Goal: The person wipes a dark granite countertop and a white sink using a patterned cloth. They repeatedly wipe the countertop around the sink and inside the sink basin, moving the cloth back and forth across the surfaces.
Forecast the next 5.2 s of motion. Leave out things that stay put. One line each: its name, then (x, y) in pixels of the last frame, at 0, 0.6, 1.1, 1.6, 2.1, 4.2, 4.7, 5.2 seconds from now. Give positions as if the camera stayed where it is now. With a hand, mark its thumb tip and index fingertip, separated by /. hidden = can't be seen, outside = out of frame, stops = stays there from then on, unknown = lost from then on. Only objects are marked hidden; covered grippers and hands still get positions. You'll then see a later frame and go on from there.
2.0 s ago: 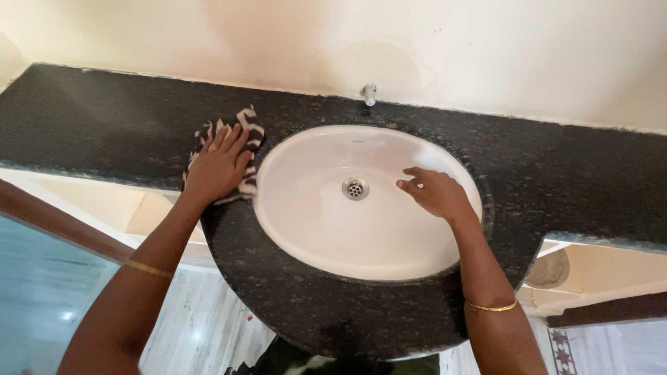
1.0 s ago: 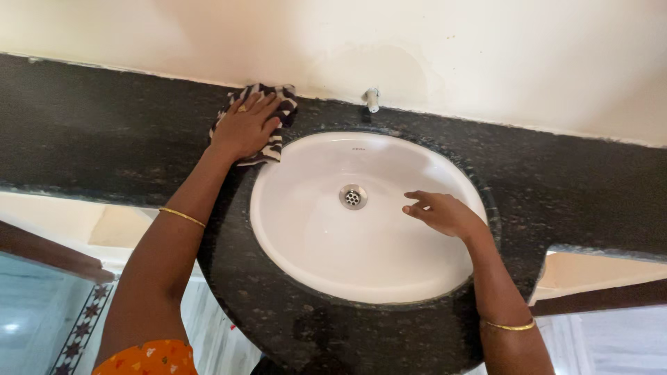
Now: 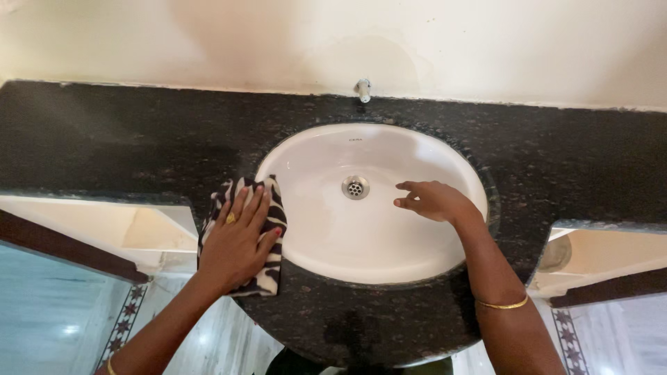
black and white zebra-patterned cloth: (246, 235) (198, 135) (211, 215) (217, 146) (150, 139) (10, 117) (52, 125) (172, 120)
left hand: (277, 231)/(263, 193) (220, 125)/(199, 103) (223, 209)/(217, 188) (232, 134)/(230, 118) (161, 126)/(150, 113) (19, 93)/(4, 84) (71, 109)/(49, 95) (193, 113)/(171, 95)
right hand: (397, 203)/(403, 188) (400, 201)/(409, 187) (393, 206)/(396, 189) (397, 208)/(402, 192) (401, 205)/(407, 190) (473, 195)/(505, 179) (476, 180)/(508, 146) (431, 179)/(439, 153)

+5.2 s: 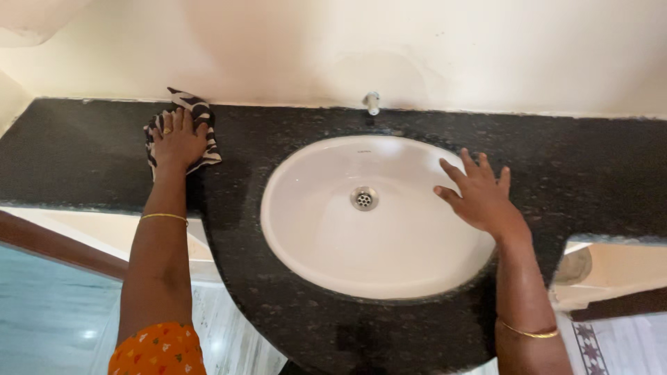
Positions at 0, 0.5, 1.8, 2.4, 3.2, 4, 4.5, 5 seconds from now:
black and white zebra-patterned cloth: (184, 132) (277, 133) (426, 151) (431, 152) (409, 151) (395, 151) (367, 163) (373, 159)
left hand: (204, 125)/(184, 108) (300, 123)/(274, 105) (453, 149)/(438, 122) (325, 147)/(309, 116) (322, 142)/(312, 119) (373, 179)/(368, 135) (361, 184)/(364, 148) (357, 193)/(367, 146)
right hand: (435, 189)/(442, 163) (426, 198)/(437, 161) (440, 190)/(456, 161) (431, 178)/(453, 145) (405, 151)/(418, 124) (388, 163)/(404, 131) (376, 175)/(378, 143) (376, 170)/(383, 134)

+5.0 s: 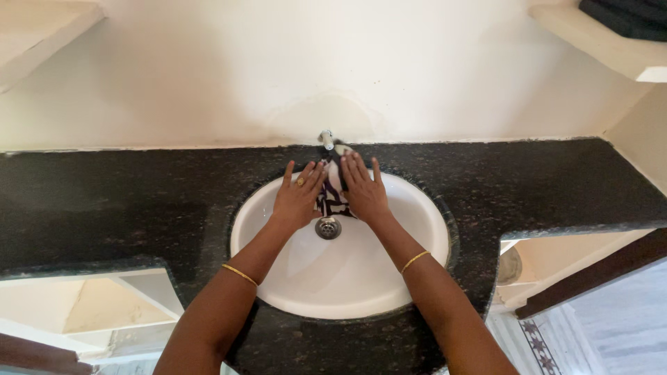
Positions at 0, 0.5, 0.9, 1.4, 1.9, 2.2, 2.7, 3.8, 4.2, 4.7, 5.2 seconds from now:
black and white zebra-patterned cloth: (333, 185) (331, 188) (336, 189) (321, 188) (344, 184) (329, 170) (337, 177) (344, 173) (336, 173) (334, 178) (339, 179)
left hand: (322, 218)/(327, 173) (320, 215)/(321, 173) (318, 216)/(322, 173) (322, 197)/(319, 159) (321, 207)/(324, 190) (314, 184)/(316, 163) (319, 200)/(336, 178) (321, 198)/(326, 184) (317, 193)/(321, 177) (323, 195)/(319, 174) (327, 195)/(321, 174)
right hand: (337, 196)/(339, 162) (335, 201)/(338, 168) (333, 204)/(343, 172) (324, 211)/(341, 167) (355, 191)/(366, 166) (355, 178)/(352, 166) (347, 188)/(336, 159) (338, 207)/(347, 168) (333, 204)/(348, 174) (337, 210)/(339, 171) (339, 212)/(344, 169)

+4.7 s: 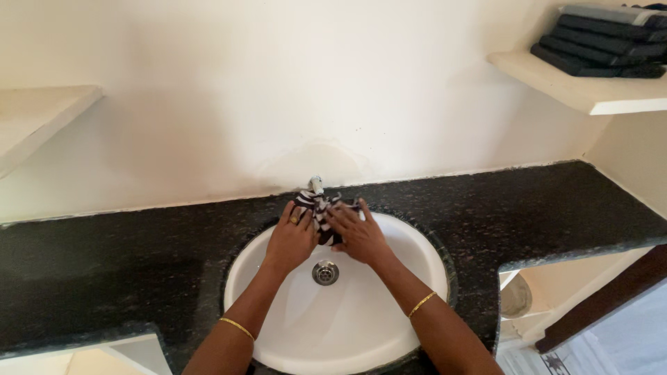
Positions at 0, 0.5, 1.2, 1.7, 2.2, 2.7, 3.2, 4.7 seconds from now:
left hand: (316, 235)/(311, 214) (321, 234)/(313, 214) (318, 232)/(309, 219) (314, 230)/(314, 209) (320, 234)/(313, 213) (328, 245)/(321, 207) (325, 246)/(315, 207) (314, 228)/(310, 211)
right hand: (332, 247)/(331, 209) (335, 249)/(335, 206) (328, 244)/(338, 201) (336, 245)/(332, 208) (332, 253)/(327, 214) (330, 255)/(326, 214) (331, 249)/(330, 209) (340, 233)/(329, 210)

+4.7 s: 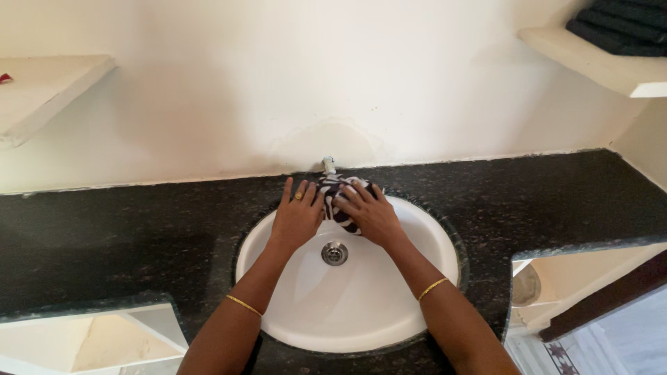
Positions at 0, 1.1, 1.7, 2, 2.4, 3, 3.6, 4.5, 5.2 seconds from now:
black and white zebra-patterned cloth: (339, 203) (361, 199) (336, 209) (341, 211) (346, 196) (358, 197) (339, 200) (285, 207) (288, 206)
left hand: (323, 212)/(319, 194) (318, 219)/(303, 180) (314, 212)/(317, 208) (305, 204)/(305, 202) (306, 213)/(284, 180) (298, 211)/(283, 183) (329, 220)/(331, 198) (312, 205)/(297, 175) (303, 200)/(301, 178)
right hand: (349, 218)/(339, 194) (345, 217)/(356, 182) (337, 226)/(329, 202) (345, 220)/(342, 192) (341, 221)/(341, 190) (362, 204)/(361, 178) (338, 216)/(345, 188) (379, 187)/(376, 176) (380, 193)/(395, 174)

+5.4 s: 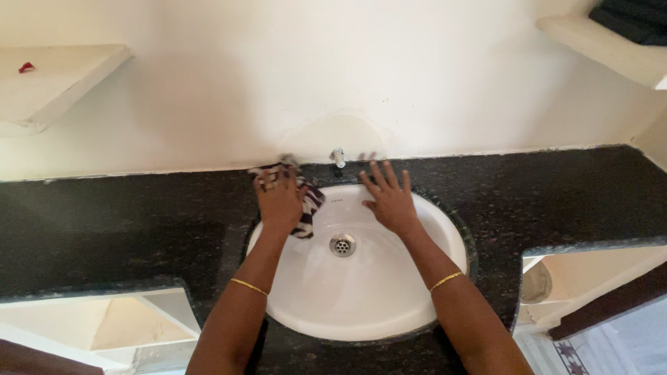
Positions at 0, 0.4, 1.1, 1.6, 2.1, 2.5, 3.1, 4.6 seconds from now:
black and white zebra-patterned cloth: (289, 196) (296, 190) (313, 196) (280, 180) (265, 164) (288, 193) (282, 187) (266, 188)
left hand: (310, 191)/(300, 168) (303, 187)/(296, 165) (319, 199)/(314, 174) (277, 181)/(258, 170) (266, 164)/(257, 143) (311, 191)/(294, 168) (289, 178)/(262, 166) (294, 182)/(276, 166)
right hand: (365, 206)/(366, 174) (355, 220)/(349, 184) stops

